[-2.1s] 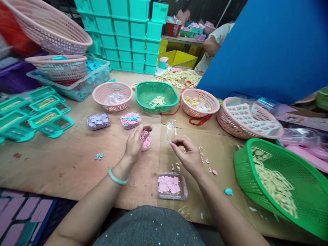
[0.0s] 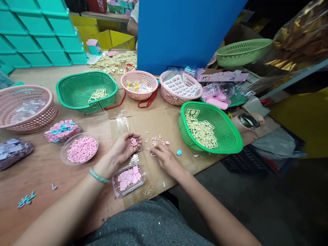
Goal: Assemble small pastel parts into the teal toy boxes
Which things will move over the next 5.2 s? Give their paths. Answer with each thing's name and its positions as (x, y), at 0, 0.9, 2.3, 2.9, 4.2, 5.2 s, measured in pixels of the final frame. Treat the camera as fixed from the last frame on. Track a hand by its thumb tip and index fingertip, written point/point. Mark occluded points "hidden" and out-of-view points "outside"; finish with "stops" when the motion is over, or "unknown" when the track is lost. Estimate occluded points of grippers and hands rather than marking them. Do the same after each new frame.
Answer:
handful of small pink hooks: (134, 142) (81, 183) (114, 167) (16, 240) hidden (131, 140)
small teal oval piece: (179, 152) (179, 152) (159, 149) (68, 190) (65, 185) (65, 185)
small pink oval piece: (167, 143) (97, 148) hidden hidden hidden hidden
left hand: (135, 135)/(138, 135) (81, 171)/(83, 170) (115, 157)/(119, 155) (15, 226)/(12, 223) (141, 147)/(141, 145) (127, 131)/(132, 130)
right hand: (157, 153)/(148, 151) (92, 150)/(92, 147) (157, 150)/(155, 147) (66, 188)/(63, 197) (154, 146)/(149, 147) (141, 134)/(135, 133)

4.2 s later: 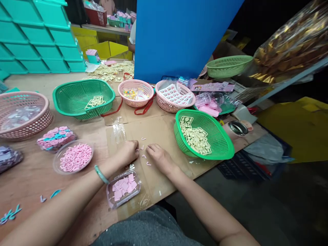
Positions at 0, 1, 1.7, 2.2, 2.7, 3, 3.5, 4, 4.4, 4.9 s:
handful of small pink hooks: hidden (127, 147) (116, 150) (119, 153) (112, 158) (109, 162) (120, 154) (130, 146) (126, 150) (124, 155)
left hand: (137, 154)/(138, 152) (124, 138)/(129, 137) (116, 143)/(121, 139) (119, 145)/(122, 141) (112, 149)/(116, 145) (109, 154)/(111, 150) (121, 146)/(125, 142) (130, 138)/(136, 136) (124, 142)/(132, 139) (122, 144)/(128, 141)
right hand: (150, 153)/(146, 154) (138, 141)/(132, 140) (147, 158)/(140, 159) (136, 154)/(134, 156) (127, 153)/(126, 154) (127, 168)/(127, 166) (148, 145)/(147, 141) (146, 145)/(144, 145) (144, 166)/(143, 153) (127, 153)/(124, 151)

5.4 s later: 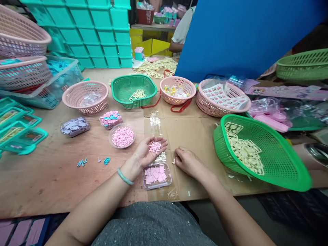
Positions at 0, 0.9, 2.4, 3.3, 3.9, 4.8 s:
bunch of small teal hooks: (82, 163) (82, 163) (82, 163) (69, 193) (76, 195) (66, 199)
left hand: (155, 138)/(160, 137) (146, 172)/(144, 146) (71, 168)/(66, 163) (55, 189)/(62, 181) (69, 183)/(75, 176) (56, 193)/(63, 183)
right hand: (179, 157)/(177, 160) (141, 139)/(137, 135) (99, 163)/(101, 163) (91, 166)/(91, 170) (80, 185)/(77, 189) (93, 161)/(92, 161)

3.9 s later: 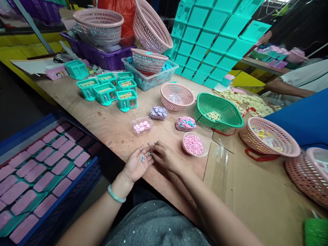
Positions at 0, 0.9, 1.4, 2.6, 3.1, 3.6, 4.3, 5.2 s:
small teal oval piece: (157, 147) (157, 147) (145, 152) (127, 157) (130, 112) (135, 105) (118, 68) hidden
bunch of small teal hooks: (144, 158) (137, 155) (139, 157) (96, 201) (99, 141) (101, 93) (88, 56) hidden
left hand: (144, 146)/(153, 145) (135, 147)/(142, 143) (140, 146)/(146, 144) (94, 187)/(98, 182) unknown
right hand: (152, 154)/(149, 155) (163, 142)/(161, 142) (147, 153)/(147, 152) (122, 174)/(123, 156) (121, 99)/(121, 104) (125, 81)/(127, 87) (108, 40)/(107, 42) outside/(96, 0)

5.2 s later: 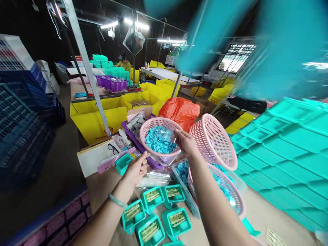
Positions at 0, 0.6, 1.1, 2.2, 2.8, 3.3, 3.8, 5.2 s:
clear plastic bag: (168, 135) (183, 229) outside hidden hidden hidden hidden hidden
small pink basket of blue tiles: (225, 191) (225, 191) (225, 191) (225, 191) (225, 191) (225, 191) (225, 191) (217, 185)
left hand: (148, 150)/(150, 155) outside/(183, 240) outside unknown
right hand: (174, 129)/(172, 135) outside outside unknown

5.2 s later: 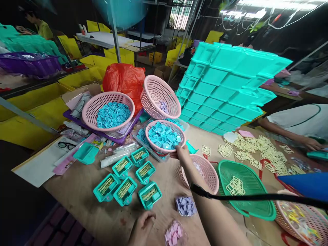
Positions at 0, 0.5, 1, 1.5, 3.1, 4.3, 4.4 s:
small pink basket of blue tiles: (165, 136) (212, 159) (198, 152) (188, 140) (167, 137) stops
small red basket of blue parts: hidden (162, 144) (162, 145) (162, 146) (143, 240) (168, 140) (168, 141)
left hand: (156, 217)/(156, 217) (154, 142)/(154, 139) (166, 127)/(159, 126) (158, 141)/(155, 140) outside/(128, 239) (163, 140)/(156, 141) (162, 140)/(156, 140)
right hand: (173, 143)/(176, 141) (230, 176)/(232, 175) (214, 165)/(216, 163) (204, 150)/(206, 149) outside (176, 144)/(177, 139) (176, 144)/(177, 140)

